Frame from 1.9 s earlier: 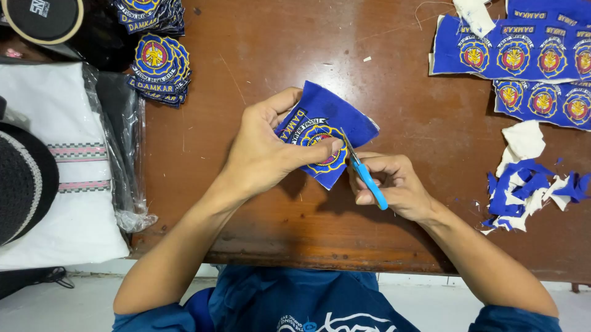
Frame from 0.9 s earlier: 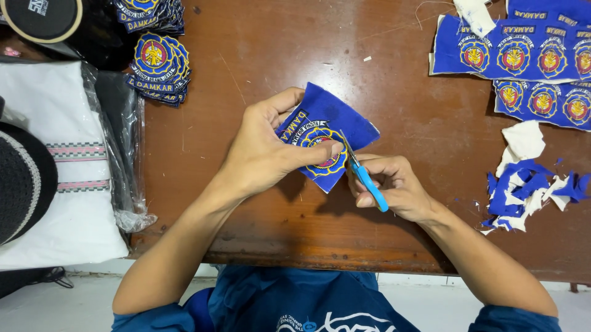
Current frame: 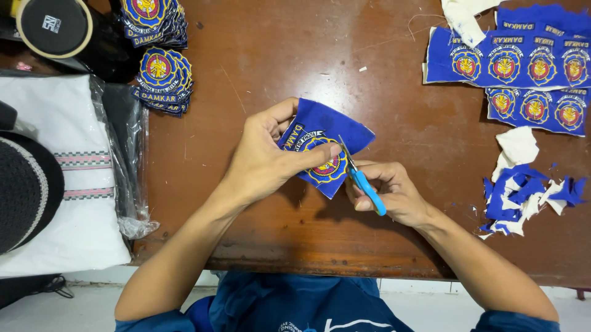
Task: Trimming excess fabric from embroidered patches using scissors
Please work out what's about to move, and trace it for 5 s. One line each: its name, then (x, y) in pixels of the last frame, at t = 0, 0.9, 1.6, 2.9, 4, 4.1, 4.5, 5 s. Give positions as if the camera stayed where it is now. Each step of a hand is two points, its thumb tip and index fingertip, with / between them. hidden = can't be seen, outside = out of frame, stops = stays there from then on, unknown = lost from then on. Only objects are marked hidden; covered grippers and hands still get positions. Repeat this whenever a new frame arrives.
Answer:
left hand: (338, 151)/(327, 124) (336, 150)/(332, 116) (338, 149)/(332, 117) (342, 151)/(333, 122) (343, 145)/(332, 117) stops
right hand: (357, 206)/(367, 204) (356, 206)/(367, 203) (358, 204)/(366, 201) (358, 209)/(368, 201) (358, 199)/(361, 200) (354, 197)/(355, 197) (351, 196)/(350, 193) (350, 196)/(340, 185)

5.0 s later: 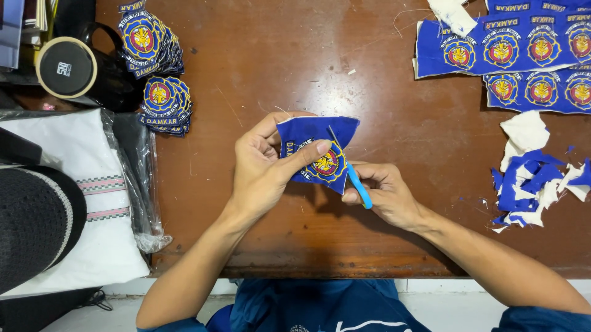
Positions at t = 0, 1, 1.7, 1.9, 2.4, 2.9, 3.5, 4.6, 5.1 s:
blue fabric piece with embroidered patch: (317, 151) (316, 136) (312, 137) (313, 137) (314, 136) (313, 134) (313, 135) (315, 140) (311, 144)
left hand: (325, 147)/(313, 123) (322, 144)/(312, 128) (317, 155)/(310, 129) (318, 155)/(309, 136) (320, 155)/(311, 136) (318, 153)/(311, 134) (318, 153)/(309, 125) (322, 157)/(312, 125) (319, 151)/(307, 130)
right hand: (344, 199)/(335, 189) (339, 201)/(350, 198) (347, 207)/(355, 198) stops

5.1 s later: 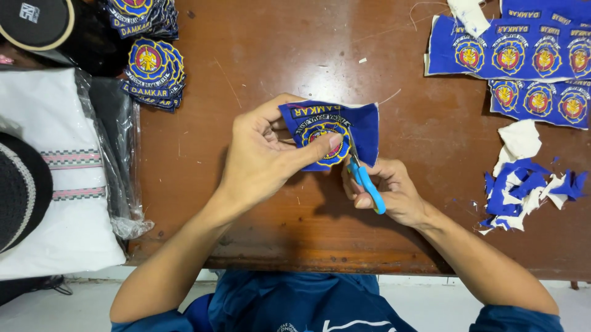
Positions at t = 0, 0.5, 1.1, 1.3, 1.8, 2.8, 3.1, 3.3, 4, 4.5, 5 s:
blue fabric piece with embroidered patch: (331, 133) (332, 138) (335, 140) (335, 141) (338, 138) (336, 138) (337, 141) (337, 141) (332, 146) (328, 150) (322, 152)
left hand: (339, 141)/(327, 117) (342, 147)/(329, 122) (344, 145)/(326, 121) (344, 146)/(325, 122) (345, 141)/(326, 123) (344, 141)/(328, 123) (346, 144)/(330, 123) (345, 145)/(330, 123) (344, 152)/(332, 117) (341, 155)/(331, 114) (337, 159)/(331, 115)
right hand: (357, 204)/(365, 196) (361, 205)/(369, 197) (371, 206)/(371, 201) (370, 205)/(373, 199) (369, 201)/(363, 198) (360, 199)/(363, 200) (362, 201)/(367, 200) (360, 201)/(366, 198) (356, 205)/(370, 197) stops

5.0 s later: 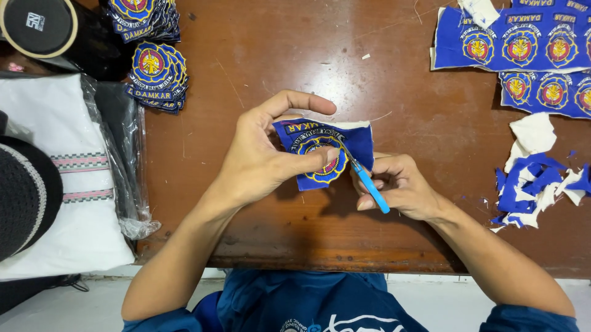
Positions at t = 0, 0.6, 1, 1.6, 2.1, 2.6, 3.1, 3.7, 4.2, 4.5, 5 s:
blue fabric piece with embroidered patch: (323, 151) (320, 153) (319, 156) (318, 157) (316, 161) (320, 155) (326, 157) (338, 152) (339, 153) (340, 158) (345, 155)
blue-handled scissors: (362, 174) (362, 176) (362, 177) (362, 178) (361, 181) (366, 181) (365, 181) (374, 175) (372, 174) (371, 178) (375, 174)
left hand: (338, 158)/(331, 114) (335, 159)/(332, 115) (334, 162)/(331, 115) (330, 165)/(333, 116) (323, 170)/(334, 119) (330, 166)/(333, 118) (339, 168)/(339, 123) (338, 160)/(335, 119) (342, 151)/(333, 121) (343, 155)/(334, 125) (345, 150)/(334, 122)
right hand: (358, 208)/(375, 197) (359, 209)/(376, 198) (360, 209)/(377, 200) (360, 211)/(379, 202) (360, 214)/(381, 203) (371, 214)/(381, 204) (373, 214)/(384, 200) (384, 202)/(387, 196) (379, 204)/(381, 197) (377, 211)/(388, 200) (384, 206)/(386, 196)

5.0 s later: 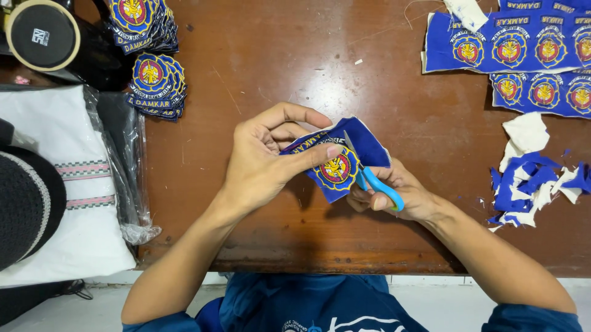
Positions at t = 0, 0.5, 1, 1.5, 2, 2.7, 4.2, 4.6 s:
blue fabric piece with embroidered patch: (336, 157) (337, 158) (337, 157) (337, 156) (336, 155) (338, 155) (328, 163) (326, 164)
blue-handled scissors: (368, 175) (366, 178) (365, 176) (364, 176) (363, 175) (362, 175) (358, 179) (355, 178)
right hand: (377, 206)/(380, 197) (372, 210)/(383, 198) (369, 208)/(378, 200) (366, 206)/(374, 200) (365, 204)/(362, 199) (361, 205)/(359, 197) (353, 207)/(378, 196) (350, 207)/(371, 200)

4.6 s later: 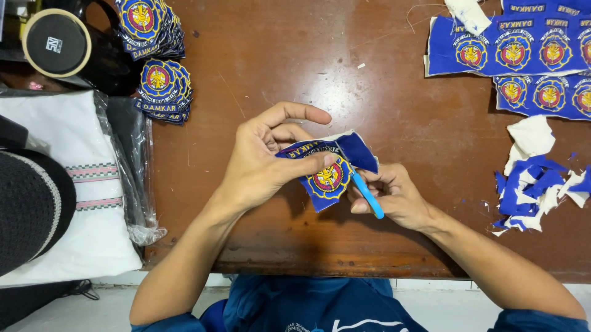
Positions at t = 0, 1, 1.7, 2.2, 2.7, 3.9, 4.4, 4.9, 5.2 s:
blue fabric piece with embroidered patch: (328, 167) (320, 156) (334, 152) (343, 155) (344, 158) (345, 156) (345, 157) (346, 164) (345, 163)
blue-handled scissors: (357, 181) (358, 180) (361, 178) (368, 177) (366, 179) (367, 173) stops
left hand: (333, 162)/(325, 123) (325, 153)/(319, 118) (333, 150)/(327, 118) (338, 158)/(334, 131) (337, 144)/(332, 136) (341, 140)/(339, 131) (342, 142)/(340, 132) (345, 149)/(341, 142) (346, 146)/(342, 140)
right hand: (353, 210)/(373, 203) (359, 211)/(364, 206) (361, 210)/(364, 204) (361, 202)/(348, 185) (353, 206)/(353, 195) (348, 192)/(349, 188) (347, 193)/(347, 186) (354, 201)/(350, 186) (349, 200)/(346, 185)

